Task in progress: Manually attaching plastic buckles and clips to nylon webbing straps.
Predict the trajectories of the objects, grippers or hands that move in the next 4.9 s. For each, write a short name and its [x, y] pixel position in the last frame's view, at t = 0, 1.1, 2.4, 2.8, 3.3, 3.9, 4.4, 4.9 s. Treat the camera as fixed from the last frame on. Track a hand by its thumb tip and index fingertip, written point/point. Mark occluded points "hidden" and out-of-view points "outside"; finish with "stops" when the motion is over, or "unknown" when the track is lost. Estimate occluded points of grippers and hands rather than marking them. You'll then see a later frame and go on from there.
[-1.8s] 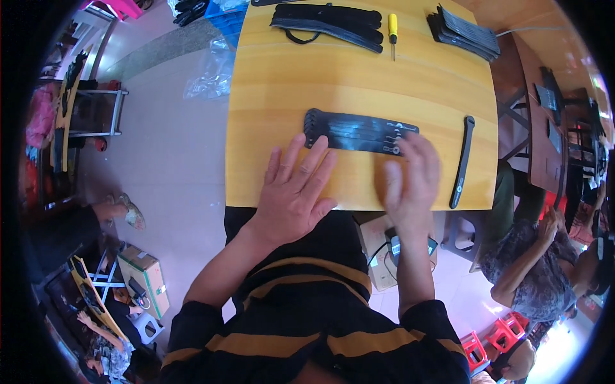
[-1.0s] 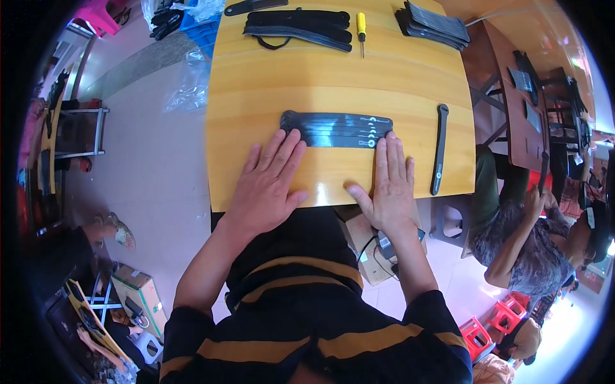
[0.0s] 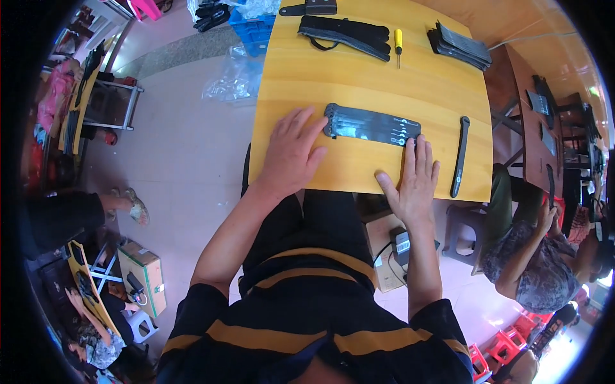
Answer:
black strap stack with white logo: [461, 156] [461, 156] [453, 187] [440, 193] [432, 192] [436, 197] [425, 212] [370, 268]
left hand: [322, 150]/[323, 119] [327, 155]/[325, 112] [252, 172]/[259, 171] [250, 170]/[255, 168] [282, 220]/[284, 215] [389, 261]/[410, 244] [377, 245]/[388, 231] [349, 248]/[360, 244]
right hand: [377, 173]/[413, 141] [378, 180]/[416, 146] [470, 169]/[457, 161] [457, 178]/[447, 172] [445, 172]/[442, 169] [444, 185]/[441, 178] [447, 196]/[440, 189] [382, 249]/[380, 244]

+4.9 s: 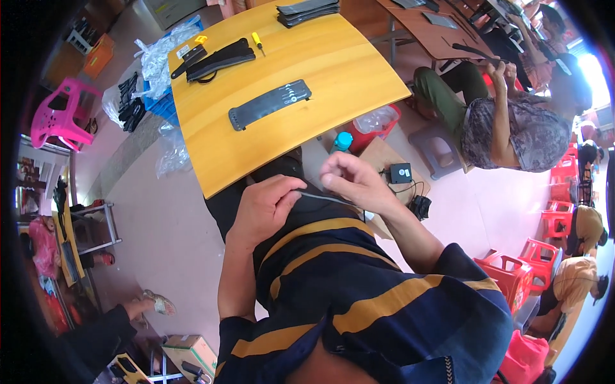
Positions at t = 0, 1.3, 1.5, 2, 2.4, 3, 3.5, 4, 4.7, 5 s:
black strap stack with white logo: [322, 198] [288, 179] [289, 179] [299, 181] [304, 187] [302, 193] [294, 190] [306, 186] [307, 184] [299, 180]
left hand: [296, 194]/[300, 185] [289, 184]/[295, 162] [289, 186]/[296, 166] [290, 189]/[298, 171] [292, 192]/[301, 177] [297, 199]/[299, 184] [298, 211]/[294, 206] stops
right hand: [323, 179]/[322, 178] [312, 156]/[303, 167] [309, 162]/[303, 172] [311, 172]/[306, 176] [315, 181]/[309, 181] [311, 189]/[309, 191] [306, 204]/[310, 203] [308, 212]/[311, 210] stops

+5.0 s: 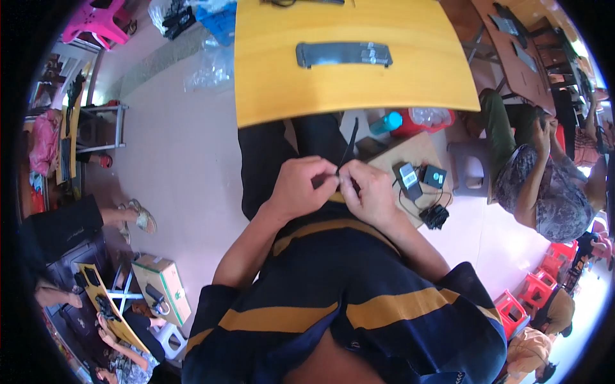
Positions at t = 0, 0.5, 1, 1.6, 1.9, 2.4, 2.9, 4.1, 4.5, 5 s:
black strap stack with white logo: [350, 146] [350, 145] [350, 145] [309, 150] [318, 151] [349, 182] [371, 175] [382, 176] [356, 170] [379, 156]
black strap with slotted head: hidden hidden hidden hidden hidden [268, 150] [263, 122] [264, 128] [203, 125] [142, 119]
left hand: [333, 178]/[333, 174] [329, 179]/[326, 178] [332, 175]/[329, 176] [323, 175]/[320, 179] [314, 172]/[313, 173] [211, 132]/[211, 134] [211, 102]/[208, 106] [191, 100]/[193, 116] [140, 102]/[139, 110] [109, 149]/[113, 155]
right hand: [345, 179]/[348, 178] [336, 183]/[338, 180] [341, 178]/[342, 179] [329, 176]/[331, 183] [327, 182]/[335, 189] [393, 204]/[407, 207] [422, 206]/[431, 210] [433, 201]/[438, 206] [416, 195]/[419, 204] [426, 178]/[425, 193]

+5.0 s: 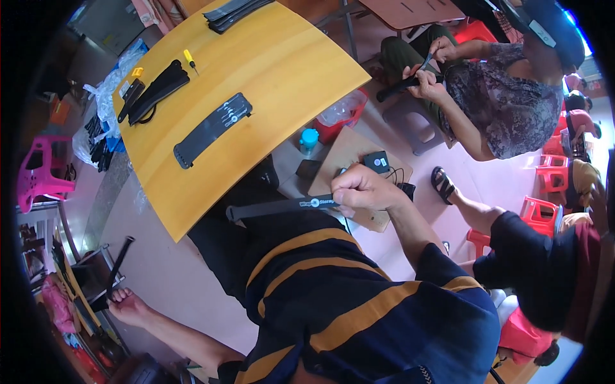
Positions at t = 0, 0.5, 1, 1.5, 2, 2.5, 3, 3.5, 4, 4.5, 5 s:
black strap stack with white logo: [279, 206] [274, 205] [276, 211] [269, 205] [253, 213] [258, 226] [259, 236] [271, 258] [286, 282] [271, 245] [274, 239]
black strap with slotted head: [115, 269] [103, 241] [97, 107] [173, 119] stops
left hand: [110, 299]/[115, 301] [93, 265]/[97, 263] [87, 120]/[98, 117] [147, 143]/[150, 149] [138, 153]/[139, 157] [137, 163]/[132, 154] [132, 173]/[126, 166] [247, 274]/[229, 255] [296, 289]/[289, 280] [277, 254]/[270, 241] [277, 246]/[272, 232]
right hand: [334, 195]/[346, 207] [317, 197]/[330, 211] [319, 200]/[331, 212] [313, 195]/[326, 209] [288, 203]/[303, 218] [297, 216]/[312, 228] [310, 227]/[320, 239] [307, 250]/[322, 257] [304, 268]/[309, 268] [281, 233]/[286, 240] [278, 234]/[286, 241]

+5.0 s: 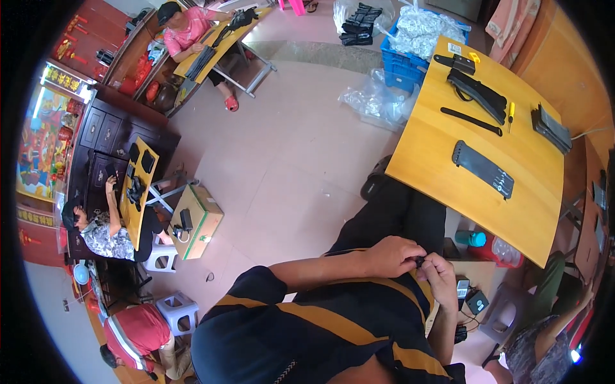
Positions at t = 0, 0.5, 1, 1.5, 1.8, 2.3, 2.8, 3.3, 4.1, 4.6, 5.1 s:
black strap stack with white logo: [419, 260] [412, 239] [411, 238] [415, 233] [417, 237] [421, 235] [419, 240] [424, 241] [422, 241] [428, 239] [428, 238]
left hand: [413, 265]/[423, 256] [413, 263]/[415, 255] [406, 261]/[403, 258] [403, 255]/[405, 252] [405, 259]/[407, 257] [410, 258]/[410, 256] [405, 263]/[405, 261] [400, 261]/[400, 260] [399, 262]/[400, 261] [400, 258]/[402, 259] [402, 256]/[402, 256]
right hand: [425, 262]/[421, 271] [417, 263]/[416, 268] [414, 261]/[412, 263] [412, 256]/[412, 258] [414, 261]/[414, 262] [416, 261]/[417, 265] [412, 267]/[416, 267] [407, 264]/[410, 266] [404, 267]/[410, 268] [407, 264]/[411, 266] [409, 263]/[411, 266]

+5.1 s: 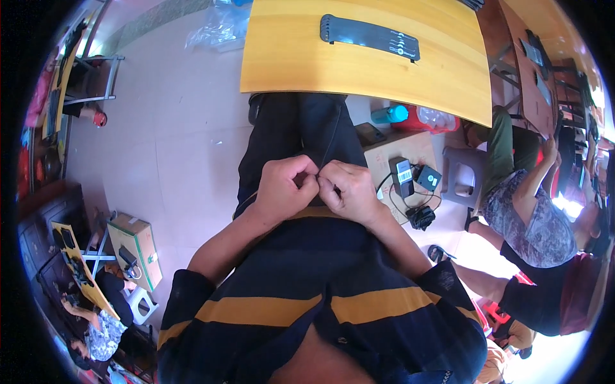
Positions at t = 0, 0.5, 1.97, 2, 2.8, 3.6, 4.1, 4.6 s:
black strap stack with white logo: [332, 140] [317, 142] [307, 132] [306, 133] [349, 148] [324, 153] [340, 149] [334, 142]
black strap with slotted head: hidden hidden hidden hidden [155, 107] [509, 7] [436, 18] [436, 17]
left hand: [310, 174]/[311, 175] [318, 171]/[314, 171] [320, 168]/[313, 166] [316, 166]/[310, 165] [139, 126]/[137, 134] [507, 1]/[488, 5] [415, 14]/[408, 21] [395, 9]/[386, 8]
right hand: [324, 179]/[327, 181] [324, 170]/[331, 174] [337, 167]/[340, 175] [336, 169]/[340, 176] [403, 176]/[402, 186] [358, 172]/[359, 182] [368, 168]/[367, 180] [366, 161]/[365, 173]

